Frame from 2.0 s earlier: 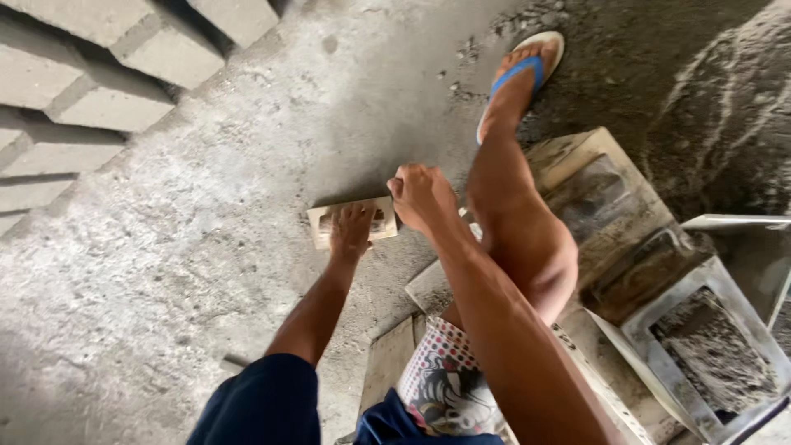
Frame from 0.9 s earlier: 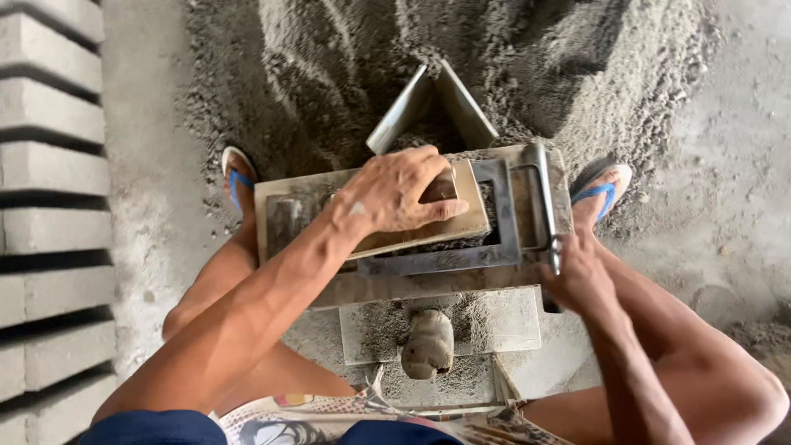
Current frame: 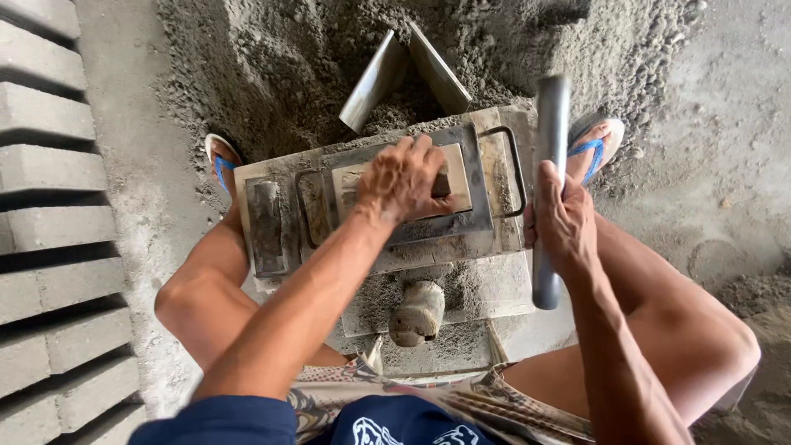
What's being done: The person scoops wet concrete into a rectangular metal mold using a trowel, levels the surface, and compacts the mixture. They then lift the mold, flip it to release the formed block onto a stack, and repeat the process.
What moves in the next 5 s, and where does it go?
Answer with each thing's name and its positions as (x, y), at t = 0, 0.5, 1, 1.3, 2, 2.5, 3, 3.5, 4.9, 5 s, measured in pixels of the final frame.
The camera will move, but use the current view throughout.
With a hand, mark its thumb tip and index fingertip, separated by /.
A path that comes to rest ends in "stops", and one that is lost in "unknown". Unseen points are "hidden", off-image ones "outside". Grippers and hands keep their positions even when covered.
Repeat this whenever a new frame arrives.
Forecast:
wooden tamper block with handle: (402, 185) (391, 196) (387, 198) (375, 202) (382, 200) (393, 193) (388, 184) (396, 192) (239, 388) (235, 385)
steel rod: (550, 192) (434, 259) (429, 258) (423, 235) (428, 207) (431, 246) (451, 255) (496, 204) hidden hidden
left hand: (462, 209)/(431, 175) (367, 251)/(346, 176) (371, 242)/(355, 179) (374, 245)/(355, 178) (369, 246)/(354, 181) (374, 245)/(358, 180) (379, 239)/(362, 170) (426, 221)/(412, 177) (257, 375)/(232, 367) (252, 367)/(226, 362)
right hand: (551, 168)/(528, 202) (412, 227)/(414, 252) (405, 221)/(405, 250) (394, 228)/(409, 231) (411, 214)/(404, 220) (415, 217)/(417, 242) (438, 223)/(428, 261) (520, 212)/(524, 216) (207, 378)/(206, 363) (175, 378)/(169, 368)

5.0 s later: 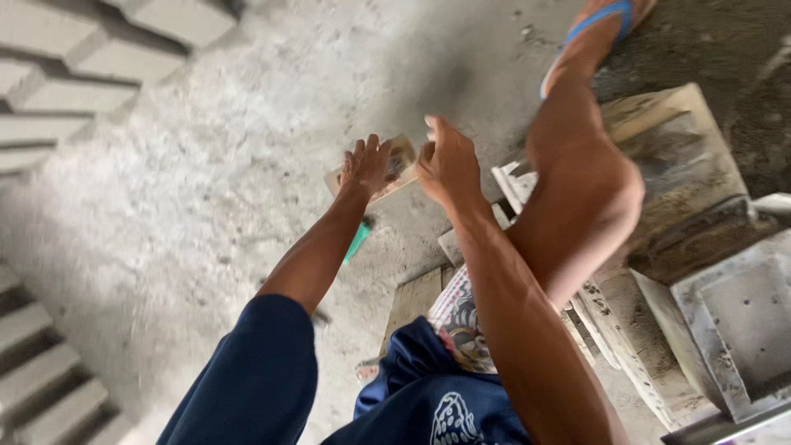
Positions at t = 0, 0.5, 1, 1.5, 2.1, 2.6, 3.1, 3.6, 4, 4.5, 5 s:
rectangular metal mold with handles: (745, 321) (737, 326) (723, 315) (715, 320) (727, 314) stops
flat metal scoop trowel: hidden hidden hidden hidden hidden (527, 438) outside outside outside outside outside
left hand: (398, 181)/(391, 148) outside (758, 234)/(773, 205) (751, 242)/(751, 211) outside outside outside outside outside outside outside
right hand: (434, 151)/(432, 130) outside outside (784, 435)/(766, 427) outside outside outside outside outside outside (771, 353)/outside

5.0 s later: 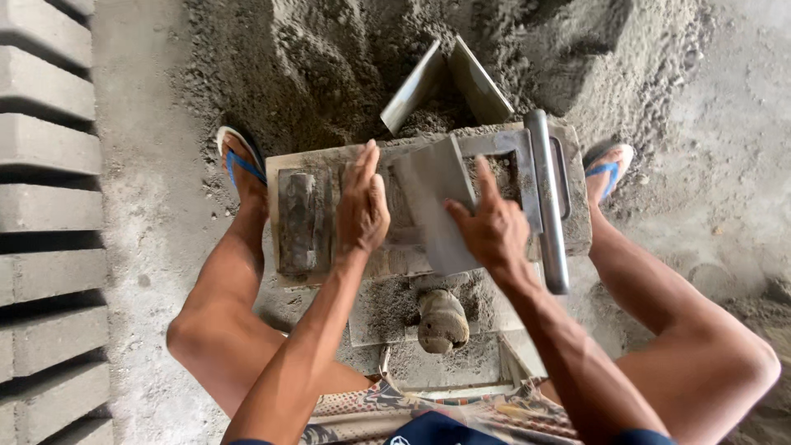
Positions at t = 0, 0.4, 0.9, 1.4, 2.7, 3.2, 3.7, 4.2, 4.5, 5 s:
flat metal scoop trowel: (441, 204) (512, 188) (545, 139) (514, 184) (562, 141) (500, 183) (415, 199) (660, 158) outside (762, 378)
left hand: (375, 184)/(378, 154) (408, 187)/(406, 156) (407, 184)/(404, 153) (389, 184)/(394, 152) (410, 188)/(410, 155) (406, 190)/(403, 156) (405, 192)/(394, 161) (475, 114)/(504, 107) outside outside/(790, 314)
right hand: (446, 211)/(478, 167) (502, 190)/(553, 132) (552, 159)/(567, 153) (506, 203)/(535, 199) (549, 171)/(574, 167) (502, 206)/(531, 199) (434, 226)/(440, 216) (595, 188)/(601, 186) outside (736, 402)/(756, 378)

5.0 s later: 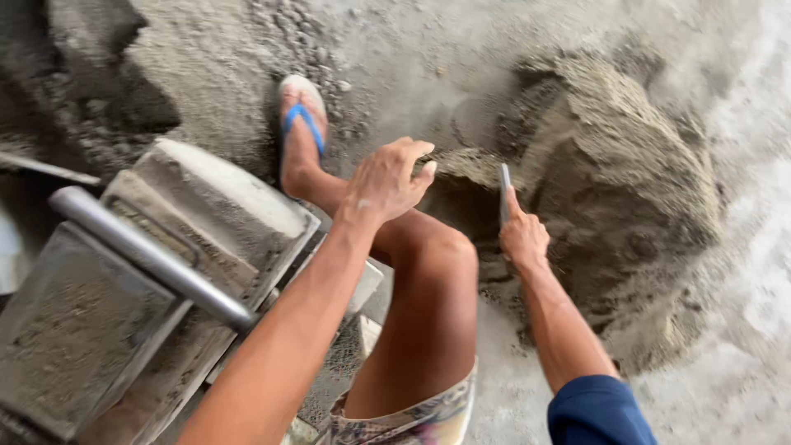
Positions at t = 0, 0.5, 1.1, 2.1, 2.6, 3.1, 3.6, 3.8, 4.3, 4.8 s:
steel rod: (154, 260) (154, 260) (154, 260) (157, 267) (155, 268) (140, 298) outside outside outside outside
dark metal press lid with handle: (32, 442) (32, 442) (32, 442) outside (97, 319) (96, 315) (77, 328) (64, 317) (90, 328) (90, 329)
flat metal scoop trowel: (504, 195) (418, 204) hidden hidden hidden hidden hidden hidden hidden hidden
left hand: (431, 169)/(432, 157) (78, 171)/(92, 151) outside outside (94, 344)/(48, 326) (96, 335)/(53, 300) (74, 384)/outside (81, 401)/outside (78, 403)/outside (78, 410)/outside
right hand: (512, 225)/(512, 190) (253, 267)/(234, 255) (60, 180)/(73, 176) (181, 267)/(209, 259) (173, 259)/(203, 251) (159, 284)/(171, 245) outside outside outside outside

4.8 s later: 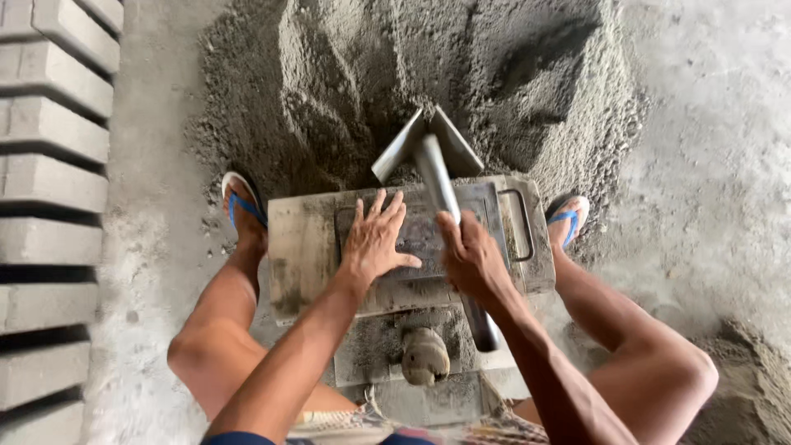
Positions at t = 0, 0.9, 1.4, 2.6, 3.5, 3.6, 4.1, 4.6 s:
rectangular metal mold with handles: (430, 232) (430, 232) (430, 232) (431, 232) (450, 244) (444, 213) (428, 311) (441, 341)
steel rod: (457, 241) (455, 274) (458, 263) (523, 230) stops
dark metal press lid with handle: (424, 230) (426, 227) (427, 231) (428, 233) (450, 246) (444, 217) (430, 316) (443, 366)
left hand: (421, 272)/(403, 211) (423, 273)/(401, 210) (419, 269)/(399, 211) (347, 201)/(341, 221) (350, 241)/(357, 261) (351, 208)/(351, 227) (375, 240)/(367, 251) (358, 327)/(361, 340)
right hand: (446, 217)/(446, 244) (436, 244)/(441, 274) (450, 241)/(448, 265) (555, 259)/(557, 255) (505, 181)/(501, 180) (504, 162)/(499, 163) (533, 326)/(525, 327) (524, 323)/(527, 326)

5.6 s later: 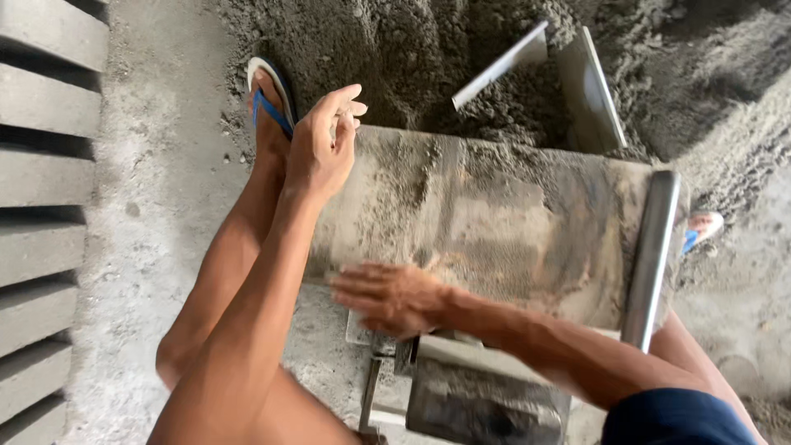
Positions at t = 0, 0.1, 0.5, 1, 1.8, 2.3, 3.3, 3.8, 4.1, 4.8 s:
dark metal press lid with handle: (488, 402) (488, 402) (488, 402) (488, 402) (502, 407) (486, 372) (336, 203) (336, 203) (336, 203) hidden
formed concrete block: (488, 361) (488, 361) (488, 361) (488, 361) (488, 361) (488, 361) (488, 361) (484, 388) (499, 355) hidden
left hand: (343, 122)/(362, 94) (340, 111)/(357, 83) (522, 215)/(529, 204) (608, 230)/(641, 208) outside/(533, 408) (498, 404)/(505, 353) (390, 293)/(396, 306) (401, 343)/(411, 343) (392, 303)/(416, 301) unknown
right hand: (368, 316)/(340, 289) (367, 277)/(336, 252) (628, 235)/(624, 183) (747, 294)/(758, 258) outside/(621, 443) outside/(605, 391) (661, 368)/(642, 354) (580, 396)/(543, 383) (587, 362)/(571, 346) unknown

